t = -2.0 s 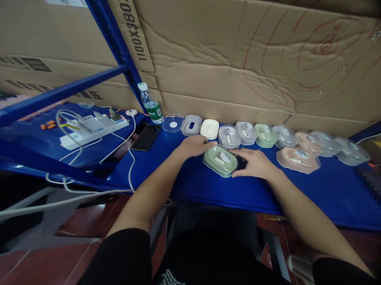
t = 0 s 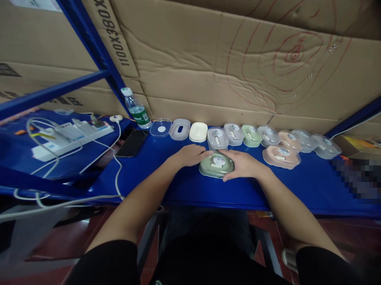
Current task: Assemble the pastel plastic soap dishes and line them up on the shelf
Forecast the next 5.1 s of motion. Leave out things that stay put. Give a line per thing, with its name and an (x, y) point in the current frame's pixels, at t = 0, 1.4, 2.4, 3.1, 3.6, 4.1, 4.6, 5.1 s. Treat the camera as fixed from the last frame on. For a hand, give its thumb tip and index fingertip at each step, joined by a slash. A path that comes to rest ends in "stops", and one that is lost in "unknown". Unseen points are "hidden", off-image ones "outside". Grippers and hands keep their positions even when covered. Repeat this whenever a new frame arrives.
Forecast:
clear soap dish lid with sticker: (217, 162) (255, 156) (260, 155) stops
green slotted soap dish body: (216, 165) (253, 158) (258, 158) stops
cream soap dish base: (198, 132) (196, 133) (191, 156) (191, 153) (196, 160) (204, 165) stops
gray slotted soap dish body: (180, 129) (180, 129) (180, 129) (181, 126) (179, 127) (180, 130) (182, 130) (195, 123)
left hand: (213, 152)/(202, 160) (202, 142)/(201, 144) (200, 139)/(199, 139) (186, 133)/(185, 130) (191, 136)/(189, 134) (179, 129)/(174, 127) (181, 140)/(181, 138) (190, 127)/(181, 126)
right hand: (223, 182)/(217, 150) (264, 164)/(256, 151) (212, 154)/(206, 152) (206, 161)/(201, 151) (206, 166)/(204, 162) (218, 162)/(206, 160) (214, 162)/(204, 159) (215, 150)/(219, 132)

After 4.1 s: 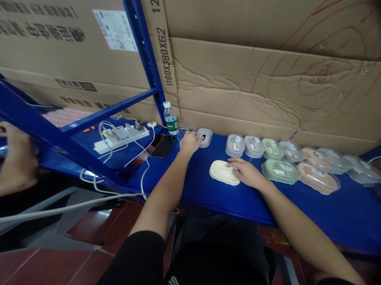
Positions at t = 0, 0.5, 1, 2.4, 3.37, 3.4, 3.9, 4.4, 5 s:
gray slotted soap dish body: (204, 138) (205, 138) (221, 133) (227, 171) stops
clear soap dish lid with sticker: (185, 134) (185, 134) (185, 134) (185, 134) (207, 132) (213, 131) (229, 158) (226, 168) (228, 167)
left hand: (203, 137)/(198, 135) (204, 148)/(203, 145) (215, 137)/(207, 134) (225, 162)/(218, 165) (202, 130)/(199, 131) (206, 130)/(202, 131) (224, 143)/(221, 153) (225, 159)/(212, 164) (229, 163)/(226, 163)
right hand: (238, 171)/(226, 168) (234, 171)/(225, 167) (236, 159)/(241, 143) (236, 165)/(239, 171) (236, 159)/(243, 144) (236, 160)/(244, 142) (230, 172)/(235, 147) (228, 184)/(227, 159) (235, 181)/(228, 159)

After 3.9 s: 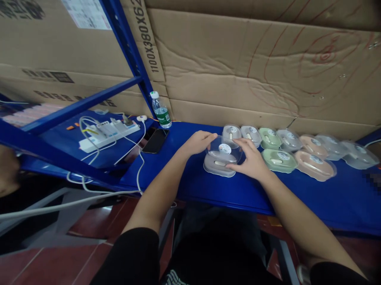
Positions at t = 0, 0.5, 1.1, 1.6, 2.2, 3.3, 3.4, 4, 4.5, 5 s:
clear soap dish lid with sticker: (280, 158) (280, 158) (280, 158) (280, 158) (280, 158) (280, 158) (280, 158) (278, 155) (244, 155) (226, 161)
green slotted soap dish body: (279, 161) (279, 161) (279, 161) (279, 161) (279, 161) (279, 161) (279, 161) (275, 158) (242, 158) (225, 165)
gray slotted soap dish body: (220, 164) (220, 163) (222, 162) (220, 163) (219, 163) (202, 136) (204, 135) (213, 132) stops
clear soap dish lid with sticker: (224, 150) (221, 160) (223, 159) (221, 160) (220, 160) (202, 133) (204, 132) (213, 128) stops
left hand: (218, 135)/(216, 145) (220, 152)/(207, 157) (225, 155)/(222, 155) (225, 154)/(220, 156) (224, 153)/(220, 155) (199, 125)/(192, 127) unknown
right hand: (226, 165)/(230, 139) (225, 177)/(222, 151) (231, 173)/(224, 152) (228, 172)/(222, 149) (228, 170)/(222, 150) (224, 166)/(219, 154) (225, 165)/(219, 153) (247, 161)/(252, 146) (242, 166)/(240, 147) (237, 165)/(235, 143)

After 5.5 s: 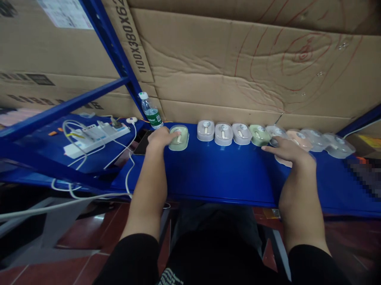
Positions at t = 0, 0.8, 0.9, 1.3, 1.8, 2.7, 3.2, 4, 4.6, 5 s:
clear soap dish lid with sticker: (179, 135) (190, 127) (191, 125) (191, 125) (187, 127) (186, 140) (223, 153) (170, 121) (174, 128) (174, 127)
green slotted soap dish body: (179, 139) (190, 130) (190, 128) (191, 127) (188, 130) (186, 144) (222, 157) (218, 156) stops
pink soap dish with lid: (287, 154) (232, 154) (239, 152) (258, 152) (272, 155) (292, 156) stops
left hand: (181, 133)/(172, 135) (193, 130)/(184, 123) (196, 131)/(189, 122) (199, 134)/(192, 126) (189, 130)/(184, 128) (191, 144)/(184, 133) (223, 169)/(226, 145) (165, 122)/(160, 119) (177, 129)/(165, 127) (177, 136)/(174, 137)
right hand: (262, 147)/(270, 139) (233, 161)/(230, 146) (238, 159)/(241, 147) (253, 154)/(257, 139) (261, 150)/(258, 147) (252, 146)/(260, 150) (226, 168)/(222, 143) (228, 163)/(224, 144) (228, 163)/(223, 145) (229, 164)/(225, 157)

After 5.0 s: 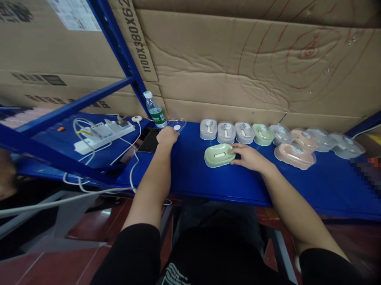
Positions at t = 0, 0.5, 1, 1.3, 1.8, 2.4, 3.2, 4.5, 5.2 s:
green slotted soap dish body: (220, 155) (219, 153) (217, 143) (218, 142) (213, 131) (190, 132) (178, 133) stops
gray slotted soap dish body: (208, 130) (208, 130) (208, 130) (208, 130) (208, 130) (208, 130) (208, 130) (207, 131) (200, 117)
clear soap dish lid with sticker: (208, 126) (208, 126) (208, 126) (208, 126) (208, 126) (208, 126) (208, 126) (208, 128) (200, 113)
cream soap dish base: hidden hidden hidden hidden (226, 143) (223, 153) (220, 156) (216, 157) (210, 147)
left hand: (179, 134)/(177, 135) (216, 153)/(215, 140) (219, 153)/(220, 135) (220, 147)/(225, 137) (214, 133)/(220, 133) unknown
right hand: (231, 163)/(226, 155) (230, 160)/(227, 156) (230, 149)/(232, 134) (234, 144)/(236, 136) (243, 139)/(243, 141) (239, 149)/(235, 144) (236, 153)/(232, 152) (235, 156)/(229, 157) (219, 161)/(216, 152)

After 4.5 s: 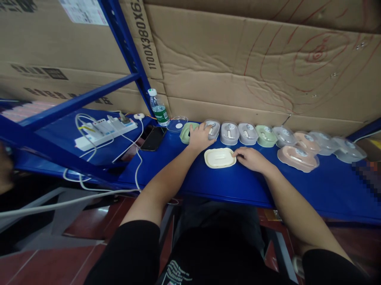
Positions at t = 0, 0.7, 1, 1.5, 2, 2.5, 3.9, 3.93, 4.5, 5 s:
green slotted soap dish body: (188, 133) (188, 133) (188, 133) (188, 133) (188, 133) (197, 131) (198, 126) stops
gray slotted soap dish body: (211, 131) (205, 117) (214, 120) (242, 156) (240, 158) stops
clear soap dish lid with sticker: (212, 127) (205, 113) (214, 116) (244, 153) (241, 155) stops
cream soap dish base: (220, 158) (215, 147) (211, 140) (211, 140) (217, 137) (210, 138) (213, 134) stops
left hand: (215, 139)/(212, 126) (208, 125)/(202, 110) (215, 131)/(210, 114) (234, 167)/(244, 152) (220, 146)/(218, 134) (200, 144)/(190, 133) (208, 139)/(195, 125) (208, 139)/(195, 125) (205, 134)/(194, 126) (209, 139)/(197, 125)
right hand: (238, 157)/(232, 158) (222, 161)/(220, 153) (222, 160)/(221, 142) (249, 138)/(247, 141) (241, 148)/(243, 146) stops

